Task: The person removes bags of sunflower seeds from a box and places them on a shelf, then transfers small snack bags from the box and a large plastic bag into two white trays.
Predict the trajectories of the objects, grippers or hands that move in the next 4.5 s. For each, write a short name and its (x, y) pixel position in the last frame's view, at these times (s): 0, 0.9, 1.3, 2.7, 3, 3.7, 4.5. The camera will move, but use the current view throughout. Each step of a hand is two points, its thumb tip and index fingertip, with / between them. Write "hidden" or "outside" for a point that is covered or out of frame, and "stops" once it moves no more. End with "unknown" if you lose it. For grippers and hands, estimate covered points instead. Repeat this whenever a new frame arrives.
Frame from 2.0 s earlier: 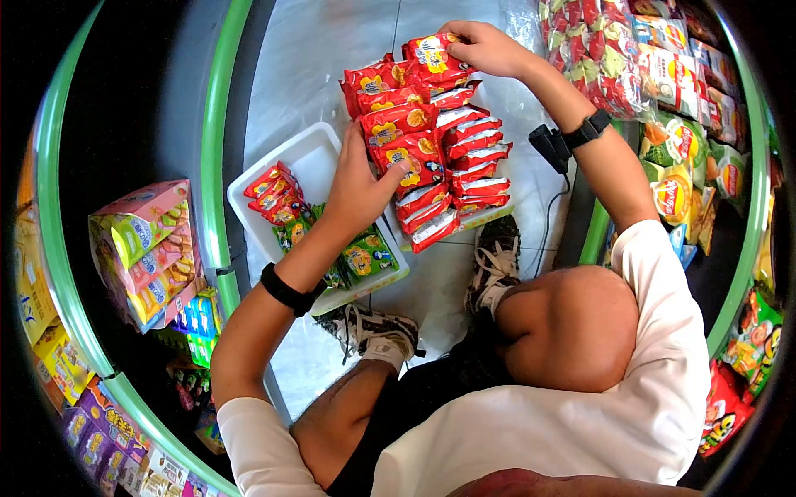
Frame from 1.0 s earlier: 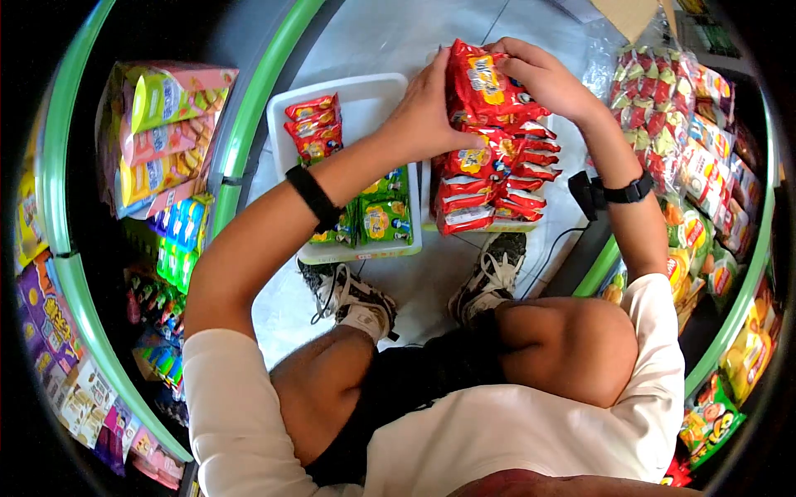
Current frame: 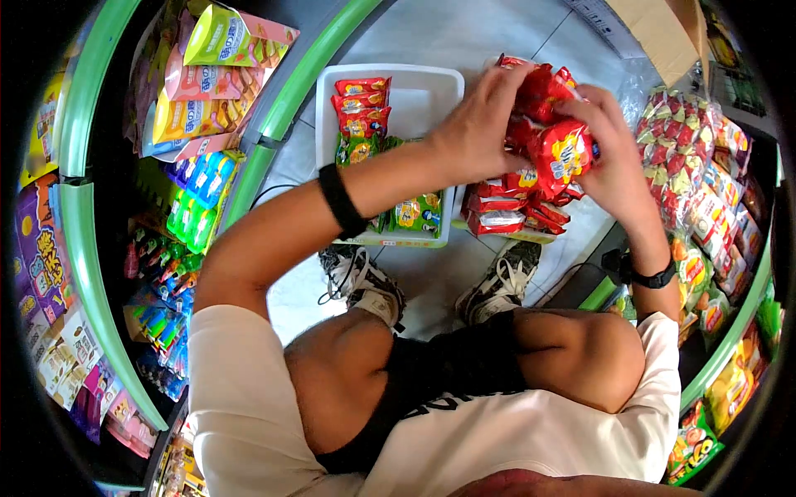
bunch of red snack bags: (547, 124) (424, 122) (431, 132) (417, 105) stops
red snack bag: (563, 155) (423, 80) (426, 90) (458, 36) (428, 72) (424, 65) (450, 93)
left hand: (530, 157)/(528, 58) (413, 125)/(376, 61) (418, 147)/(394, 95) (407, 119)/(400, 69) (421, 127)/(414, 95) (361, 123)/(363, 105) (364, 128)/(366, 118)
right hand: (564, 141)/(556, 100) (438, 94)/(425, 52) (447, 101)/(430, 58) (483, 42)/(478, 26) (452, 76)/(446, 53) (445, 75)/(447, 53) (462, 105)/(462, 79)

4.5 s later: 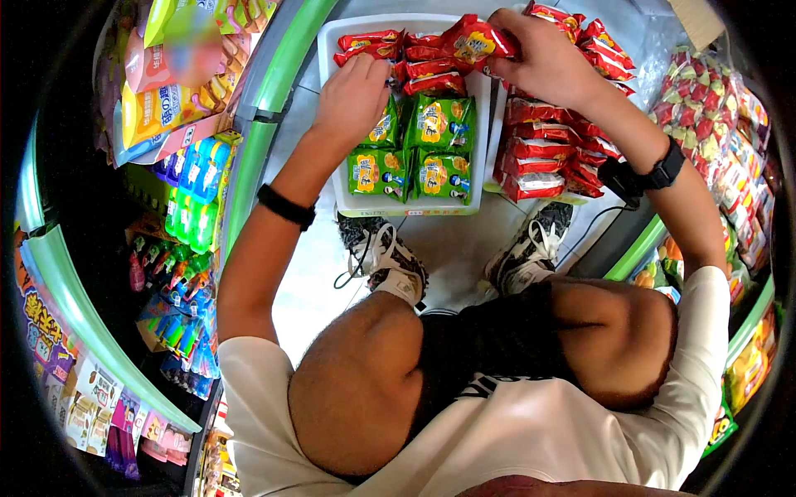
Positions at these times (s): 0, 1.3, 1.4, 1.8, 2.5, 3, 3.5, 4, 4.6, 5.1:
red snack bag: (479, 42) (349, 100) (354, 103) (365, 95) stops
bunch of green snack bags: (384, 124) (384, 124) (384, 124) (375, 129) (362, 136) (365, 120) (366, 124) (364, 128) (370, 123) (370, 123)
bunch of green snack bags: (439, 122) (439, 122) (439, 122) (439, 122) (439, 122) (439, 122) (439, 122) (439, 122) (439, 122) (424, 129)
left hand: (377, 88)/(378, 75) (364, 163)/(372, 131) (367, 157)/(372, 128) (371, 145)/(371, 126) (358, 177)/(362, 162) (377, 175)/(385, 153) (375, 180)/(387, 153) (386, 179)/(395, 143) (405, 187)/(400, 134) (379, 184)/(387, 129)
right hand: (495, 57)/(491, 27) (369, 85)/(358, 65) (375, 83)/(364, 55) (386, 141)/(377, 108) (386, 131)/(375, 109) (389, 123)/(378, 101) (395, 125)/(378, 104) (382, 125)/(377, 111) (391, 104)/(403, 88) (450, 125)/(447, 104)

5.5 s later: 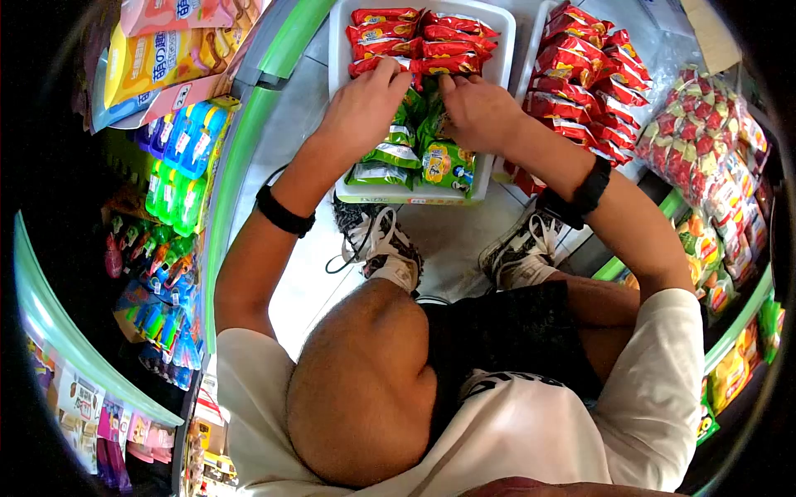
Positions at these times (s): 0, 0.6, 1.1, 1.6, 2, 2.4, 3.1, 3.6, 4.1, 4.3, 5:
bunch of green snack bags: (385, 100) (385, 100) (385, 100) (385, 100) (385, 100) (385, 100) (403, 121) hidden hidden hidden hidden
bunch of green snack bags: (434, 114) (436, 117) (449, 32) (446, 50) (441, 52) (438, 47) (445, 39) (378, 100) (375, 87) (368, 106) (358, 106)
left hand: (388, 97)/(403, 73) (379, 94)/(385, 80) (395, 166)/(413, 120) (366, 179)/(383, 141) (383, 175)/(387, 140) (386, 169)/(387, 132) (401, 133)/(396, 91) (387, 153)/(386, 122) (395, 154)/(389, 118) (391, 162)/(387, 134) (376, 56)/(383, 42)
right hand: (450, 121)/(449, 79) (455, 123)/(449, 91) (459, 50)/(474, 17) (457, 69)/(469, 34) (457, 71)/(459, 28) (453, 69)/(459, 23) (447, 57)/(464, 10) (402, 109)/(384, 68) (394, 92)/(376, 64) (387, 93)/(372, 73) (393, 116)/(383, 85)

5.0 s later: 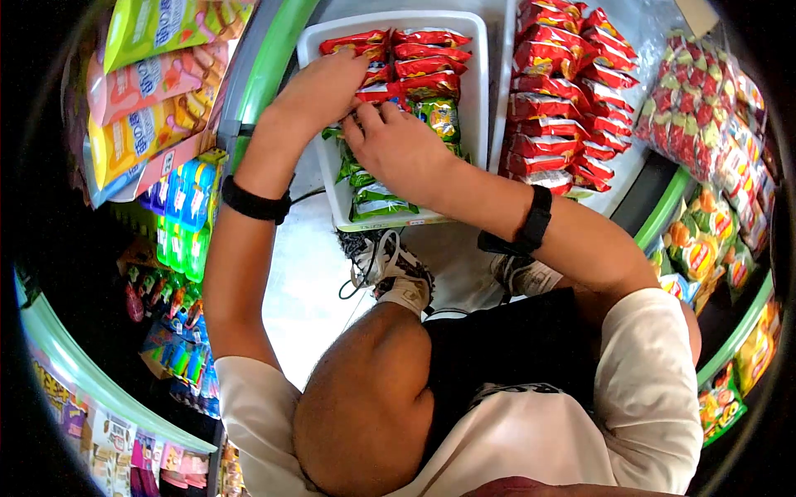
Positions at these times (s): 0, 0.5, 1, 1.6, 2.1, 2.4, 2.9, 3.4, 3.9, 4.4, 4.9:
bunch of green snack bags: (342, 137) (353, 132) (352, 129) (361, 125) (351, 116) (351, 113) (369, 114) stops
bunch of green snack bags: (441, 181) (441, 181) (441, 181) (441, 181) (441, 181) (441, 181) (430, 182) (433, 188) (429, 192) (432, 191) (428, 203)
left hand: (351, 85)/(356, 69) (350, 88)/(351, 68) (366, 62)/(370, 52) (343, 123)/(341, 101) (401, 181)/(387, 140) (402, 177)/(385, 134) (396, 151)/(368, 105) (352, 183)/(321, 152) (376, 189)/(318, 151) (368, 183)/(313, 147) (384, 204)/(372, 176)
right hand: (374, 144)/(360, 115) (382, 141)/(363, 116) (374, 119)/(363, 100) (369, 118)/(360, 104) (375, 114)/(363, 97) (383, 106)/(378, 90) (441, 171)/(433, 139) (448, 193)/(434, 146) (444, 200)/(434, 150) (471, 192)/(416, 150) (464, 195)/(418, 164)

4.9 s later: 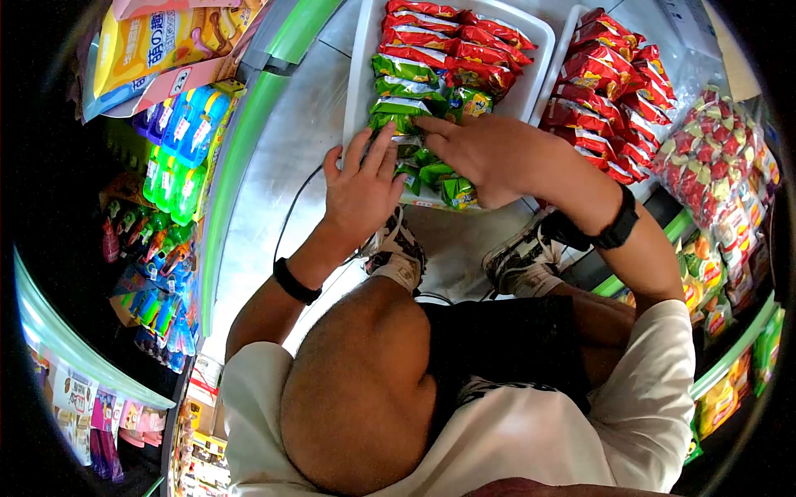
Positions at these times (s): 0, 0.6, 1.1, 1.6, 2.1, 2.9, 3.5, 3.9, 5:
bunch of red snack bags: (490, 56) (490, 56) (490, 56) (490, 56) (490, 56) (490, 56) (490, 56) (490, 56) (467, 51)
bunch of green snack bags: (450, 184) (453, 176) (443, 180) (455, 189) (447, 193) (452, 149) (389, 10) (418, 7) (438, 28)
left hand: (399, 175)/(393, 144) (407, 171)/(405, 143) (391, 147)/(404, 121) (391, 165)/(409, 133) (382, 153)/(408, 126) (385, 115)/(392, 80) (406, 103)/(398, 66) (415, 26)/outside (410, 40)/outside
right hand: (487, 183)/(447, 142) (489, 185)/(455, 146) (462, 200)/(415, 151) (465, 207)/(442, 166) (463, 214)/(428, 170) (475, 166)/(434, 107) (406, 35)/outside (434, 11)/outside (476, 68)/(486, 24)

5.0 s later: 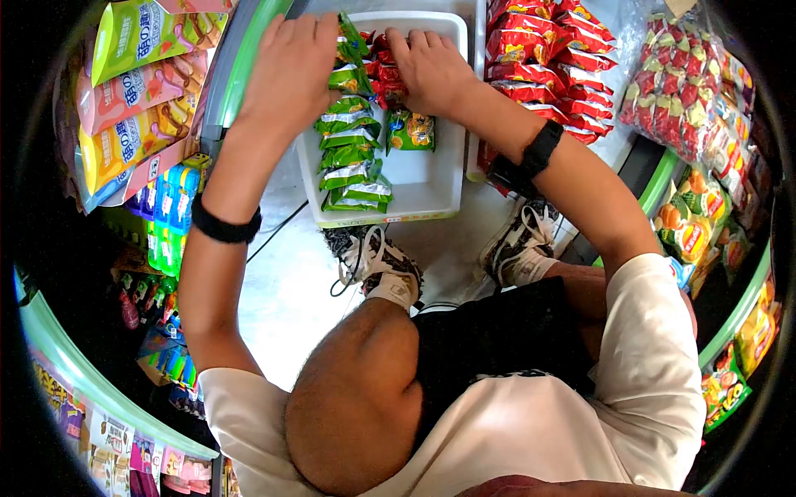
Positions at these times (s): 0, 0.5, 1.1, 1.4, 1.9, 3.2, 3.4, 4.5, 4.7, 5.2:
bunch of red snack bags: (392, 68) (363, 50) (315, 48) (329, 51) stops
bunch of green snack bags: (348, 60) (349, 127) (362, 122) (355, 120) stops
green snack bag: (412, 129) (412, 129) (412, 129) (412, 129) (374, 167) hidden hidden hidden hidden hidden
left hand: (331, 78)/(335, 17) (336, 170)/(335, 104) (343, 134)/(350, 81) (341, 145)/(339, 81) (331, 138)/(336, 79) (339, 155)/(316, 119) (374, 146)/(325, 96) unknown
right hand: (407, 80)/(401, 37) (377, 72)/(373, 6) (308, 70)/(306, 14) (402, 92)/(406, 70) (404, 176)/(397, 151) (352, 140)/(366, 126) (319, 47)/outside unknown

